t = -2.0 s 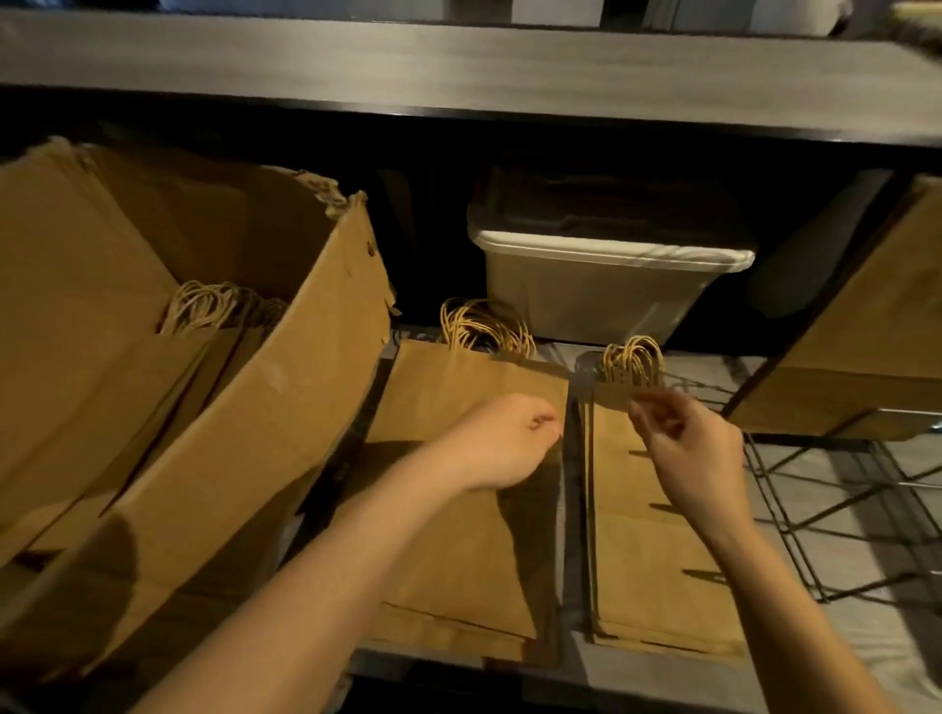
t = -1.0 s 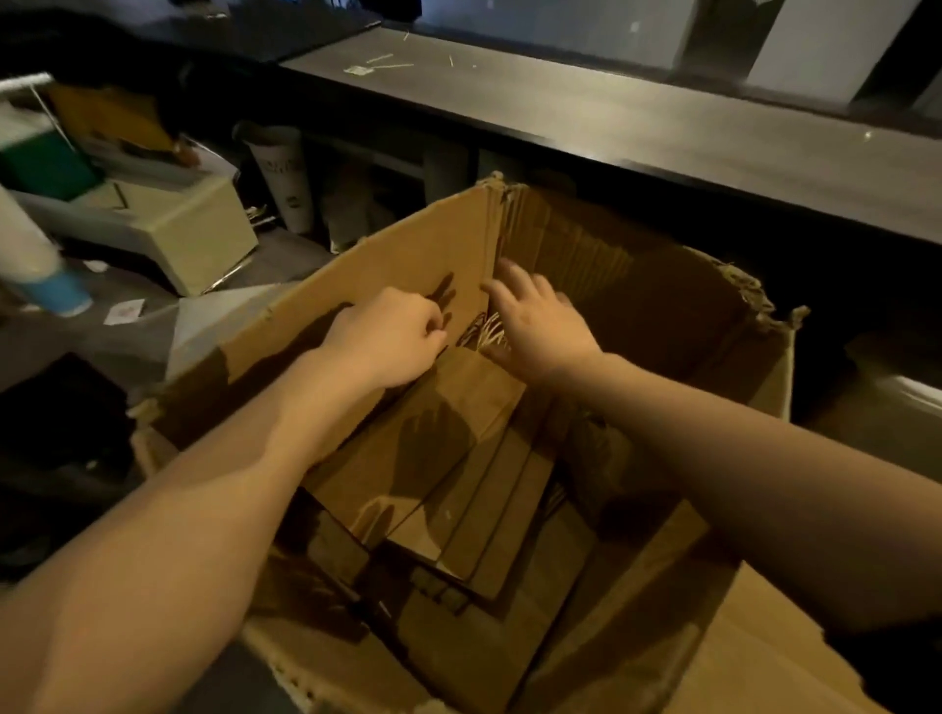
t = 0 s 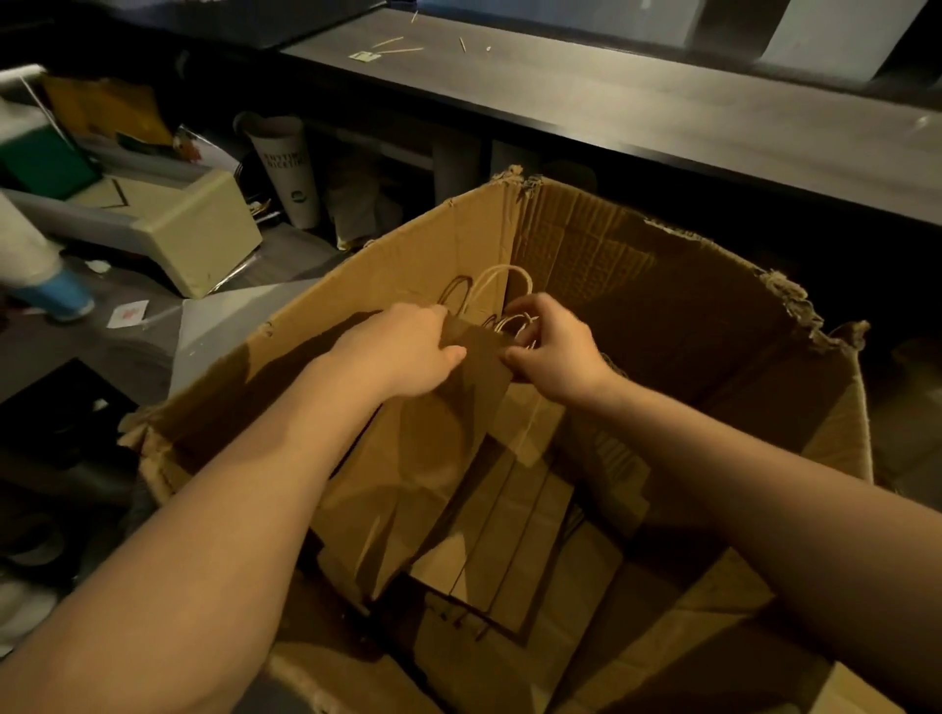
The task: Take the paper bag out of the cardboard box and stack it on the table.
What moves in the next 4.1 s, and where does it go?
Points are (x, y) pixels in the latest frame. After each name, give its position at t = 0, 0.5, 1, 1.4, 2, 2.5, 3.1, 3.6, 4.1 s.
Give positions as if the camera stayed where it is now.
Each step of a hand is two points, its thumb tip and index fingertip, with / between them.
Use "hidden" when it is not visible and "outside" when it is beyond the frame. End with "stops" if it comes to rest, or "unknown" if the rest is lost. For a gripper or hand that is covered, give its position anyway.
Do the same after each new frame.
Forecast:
small brown paper bag: (415, 442) (458, 382) (414, 356) (382, 359) (394, 375) (391, 371) (915, 402) outside outside
small brown paper bag: (471, 501) (471, 501) (471, 501) (471, 501) (468, 454) (476, 411) outside outside outside
left hand: (466, 344)/(447, 302) (468, 250)/(442, 261) (410, 210)/(390, 247) (358, 214)/(337, 238) (382, 222)/(362, 242) (346, 223)/(341, 262) outside/(883, 177) outside outside
right hand: (501, 351)/(503, 308) (579, 226)/(571, 207) (559, 283)/(562, 278) (476, 451)/(508, 347) (506, 424)/(509, 333) (523, 334)/(539, 249) outside outside outside

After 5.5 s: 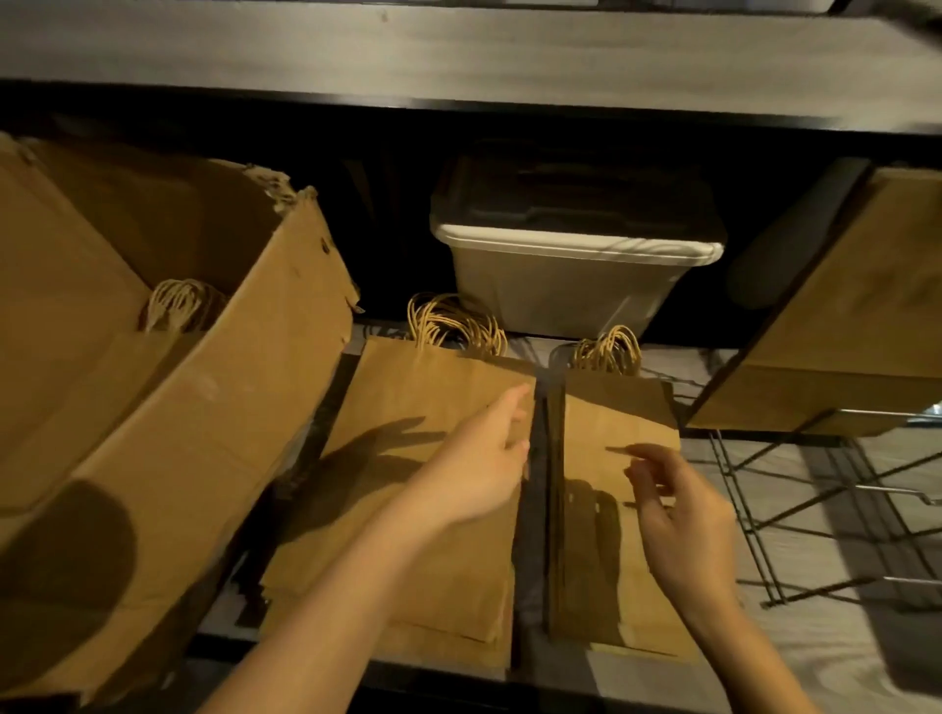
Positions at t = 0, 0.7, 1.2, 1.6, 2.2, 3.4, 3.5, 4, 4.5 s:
small brown paper bag: (88, 405) (88, 405) (88, 405) (88, 405) outside outside outside (473, 244) (576, 500)
small brown paper bag: hidden (171, 457) (171, 457) (171, 457) (164, 447) (177, 249) (206, 247) (606, 268) (657, 481)
left hand: (534, 440)/(536, 375) (80, 295)/(148, 247) (108, 402)/(171, 320) (109, 389)/(164, 308) (5, 339)/(30, 294) outside outside (408, 202)/(417, 160) (532, 476)/(511, 434)
right hand: (634, 469)/(628, 450) (114, 230)/(132, 227) (105, 268)/(93, 254) (166, 351)/(96, 257) (57, 391)/(98, 307) (98, 118)/(104, 127) (138, 106)/(136, 118) (560, 349)/(587, 251) (655, 516)/(668, 465)

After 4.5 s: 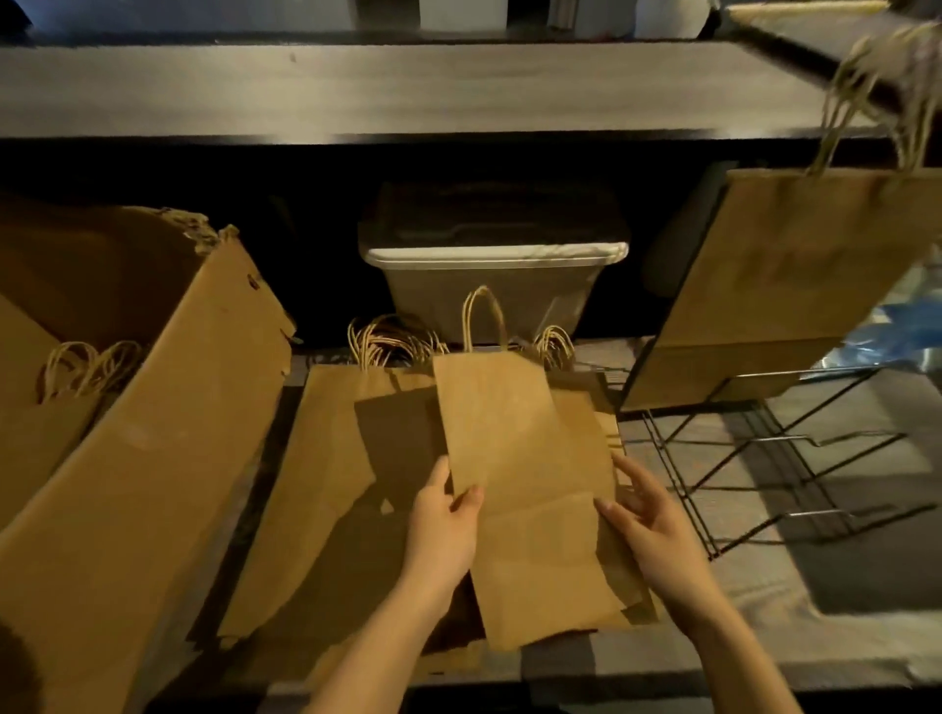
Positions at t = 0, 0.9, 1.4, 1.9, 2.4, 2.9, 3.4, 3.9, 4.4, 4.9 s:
small brown paper bag: (523, 493) (544, 510) (568, 477) (554, 497) stops
small brown paper bag: (596, 464) (615, 455) hidden hidden hidden hidden hidden hidden hidden hidden
small brown paper bag: (37, 449) (37, 449) (37, 449) (37, 449) (37, 449) (37, 449) (37, 449) outside outside outside
left hand: (480, 478)/(457, 441) (517, 500)/(502, 452) (553, 532)/(517, 447) (512, 496)/(507, 441) outside/(45, 170) outside outside outside outside outside
right hand: (596, 495)/(602, 447) (605, 549)/(626, 507) (638, 507)/(649, 501) (587, 491)/(591, 477) outside/(50, 237) outside (36, 504)/(40, 408) outside outside (7, 416)/(66, 343)

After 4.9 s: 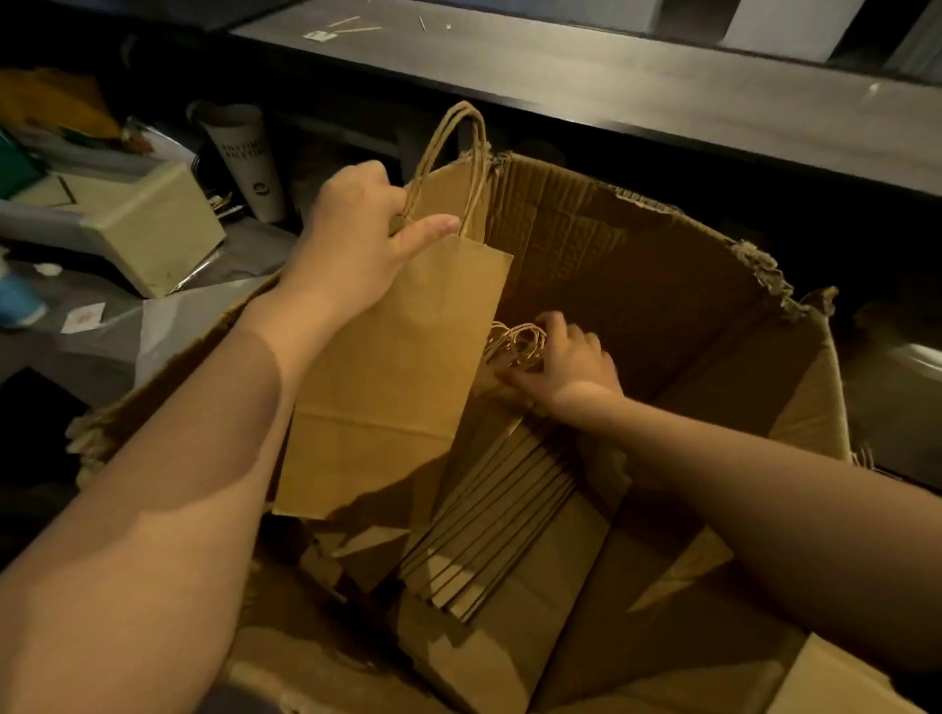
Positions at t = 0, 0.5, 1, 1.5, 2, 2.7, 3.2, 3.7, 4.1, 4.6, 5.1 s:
small brown paper bag: (395, 375) (371, 381) (370, 370) (364, 374) (370, 377) (646, 255) outside outside (856, 643) (934, 647) outside
small brown paper bag: (474, 434) (474, 434) (428, 452) (413, 447) (462, 380) (715, 492) outside outside outside outside outside
small brown paper bag: hidden hidden hidden hidden hidden (937, 186) outside outside outside outside hidden
left hand: (453, 204)/(403, 233) (432, 204)/(397, 200) (429, 199)/(388, 207) (425, 195)/(379, 211) (406, 173)/(348, 116) (606, 173)/(616, 203) outside outside/(935, 573) (912, 632)/(868, 592) outside outside
right hand: (493, 367)/(537, 315) (464, 459)/(492, 350) (476, 419)/(510, 314) (416, 425)/(411, 417) (417, 336)/(419, 299) (781, 156)/(731, 176) outside outside outside outside outside

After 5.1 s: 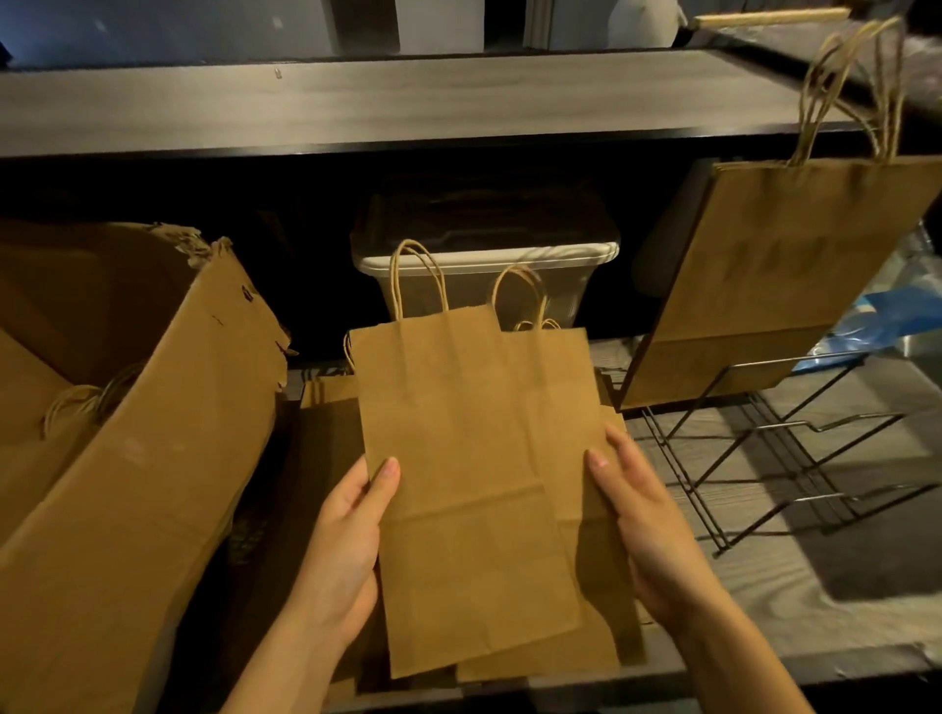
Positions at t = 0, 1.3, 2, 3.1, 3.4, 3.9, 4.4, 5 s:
small brown paper bag: (464, 493) (563, 534) (575, 518) (556, 466) stops
small brown paper bag: (574, 486) (620, 452) hidden hidden hidden hidden hidden hidden
left hand: (399, 457)/(416, 435) (518, 507)/(523, 469) (574, 563)/(523, 514) outside/(46, 277) outside outside outside outside
right hand: (585, 453)/(575, 423) (593, 529)/(605, 490) (613, 536)/(638, 484) outside outside (66, 509)/outside (74, 521)/outside outside

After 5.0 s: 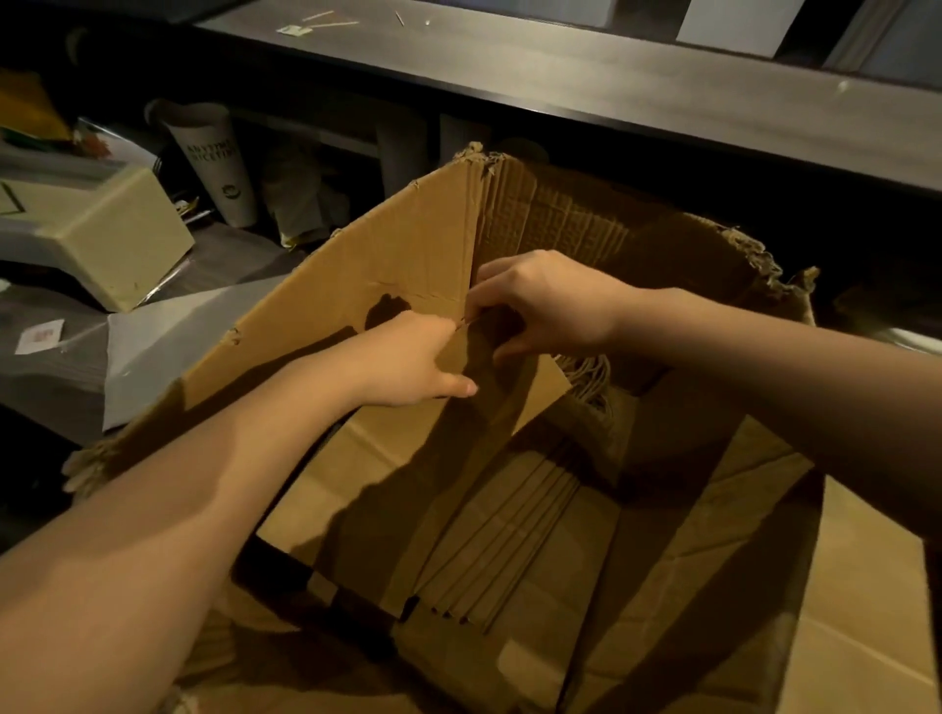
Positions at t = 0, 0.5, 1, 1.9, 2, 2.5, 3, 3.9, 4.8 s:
small brown paper bag: (405, 464) (344, 428) (321, 432) (327, 426) (331, 414) (427, 350) (848, 245) outside outside
small brown paper bag: hidden (464, 471) (464, 471) (465, 450) (475, 438) (739, 350) hidden outside outside
left hand: (481, 383)/(466, 361) (425, 332)/(393, 335) (358, 302)/(349, 302) (403, 322)/(404, 262) (409, 318)/(412, 257) (621, 202)/(582, 214) outside outside outside
right hand: (485, 348)/(458, 312) (510, 271)/(496, 233) (507, 425)/(472, 299) (489, 350)/(472, 341) (491, 339)/(473, 332) (662, 209)/(628, 190) outside outside outside

